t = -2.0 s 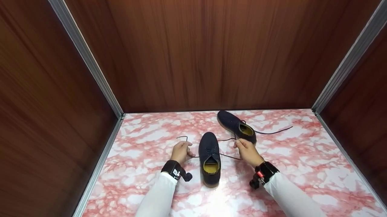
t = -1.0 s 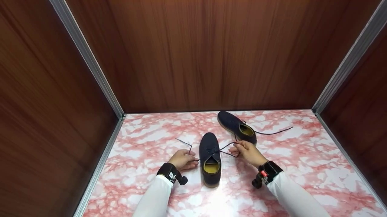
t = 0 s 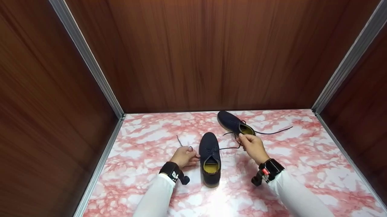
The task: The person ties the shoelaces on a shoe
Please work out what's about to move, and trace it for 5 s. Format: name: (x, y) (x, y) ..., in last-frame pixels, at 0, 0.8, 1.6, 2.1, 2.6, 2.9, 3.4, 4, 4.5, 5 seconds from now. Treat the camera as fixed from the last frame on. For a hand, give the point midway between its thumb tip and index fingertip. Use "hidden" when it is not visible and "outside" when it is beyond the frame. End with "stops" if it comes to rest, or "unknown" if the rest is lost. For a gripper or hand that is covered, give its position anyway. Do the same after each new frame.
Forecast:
right hand: (241, 135) (242, 136) (238, 135) (236, 132) (229, 127) (215, 123) (218, 127) (213, 147) (209, 156) (211, 151)

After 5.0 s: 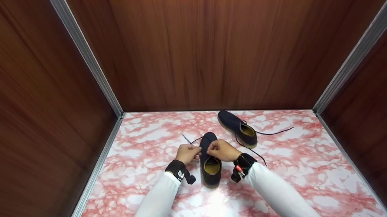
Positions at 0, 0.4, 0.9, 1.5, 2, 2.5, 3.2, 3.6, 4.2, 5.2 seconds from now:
left hand: (203, 147) (195, 145) (190, 143) (190, 145) (190, 149) (188, 147) (192, 147) (193, 147) (202, 154) (214, 157)
right hand: (211, 151) (213, 150) (213, 149) (213, 148) (214, 148) (214, 147) (215, 146) (218, 145) (219, 143) (220, 143)

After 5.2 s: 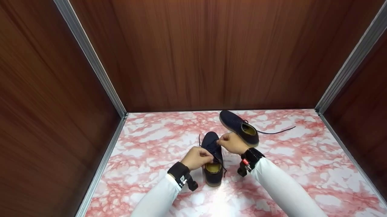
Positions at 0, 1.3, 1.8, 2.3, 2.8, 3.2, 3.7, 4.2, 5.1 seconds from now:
left hand: (216, 156) (215, 146) (216, 147) (216, 147) (214, 145) (213, 145) (210, 145) (209, 145) (211, 148)
right hand: (222, 142) (221, 141) (225, 140) (228, 146) (224, 158) (223, 160) (225, 157) (229, 155) (224, 153)

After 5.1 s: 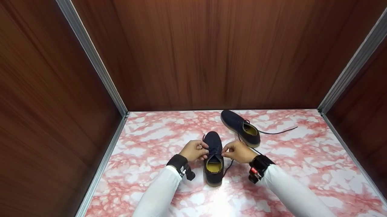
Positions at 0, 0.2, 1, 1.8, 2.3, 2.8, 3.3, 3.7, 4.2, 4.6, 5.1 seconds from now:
right hand: (225, 153) (226, 152) (223, 150) (222, 149) (221, 149) (218, 149) (219, 148) (219, 149) (224, 149) (220, 148) (219, 149)

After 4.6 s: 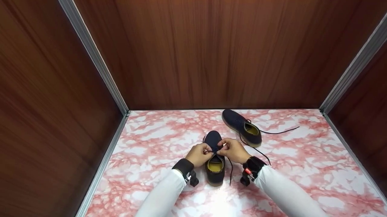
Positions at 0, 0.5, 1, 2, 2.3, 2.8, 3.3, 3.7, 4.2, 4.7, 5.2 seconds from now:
right hand: (221, 148) (220, 148) (221, 148) (220, 148) (221, 148) (221, 148) (225, 150) (221, 158) (218, 160) (224, 152) (230, 149)

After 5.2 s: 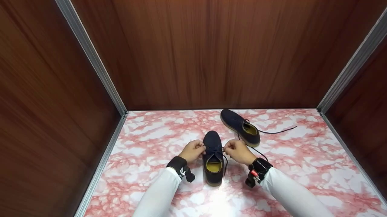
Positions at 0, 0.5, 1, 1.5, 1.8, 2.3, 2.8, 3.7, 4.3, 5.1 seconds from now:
left hand: (208, 146) (203, 147) (204, 147) (204, 149) (202, 148) (201, 148) (203, 151) (200, 148) (199, 149) (197, 151)
right hand: (228, 149) (232, 147) (228, 148) (229, 149) (230, 148) (233, 147) (231, 148) (236, 145) (238, 146) (240, 146)

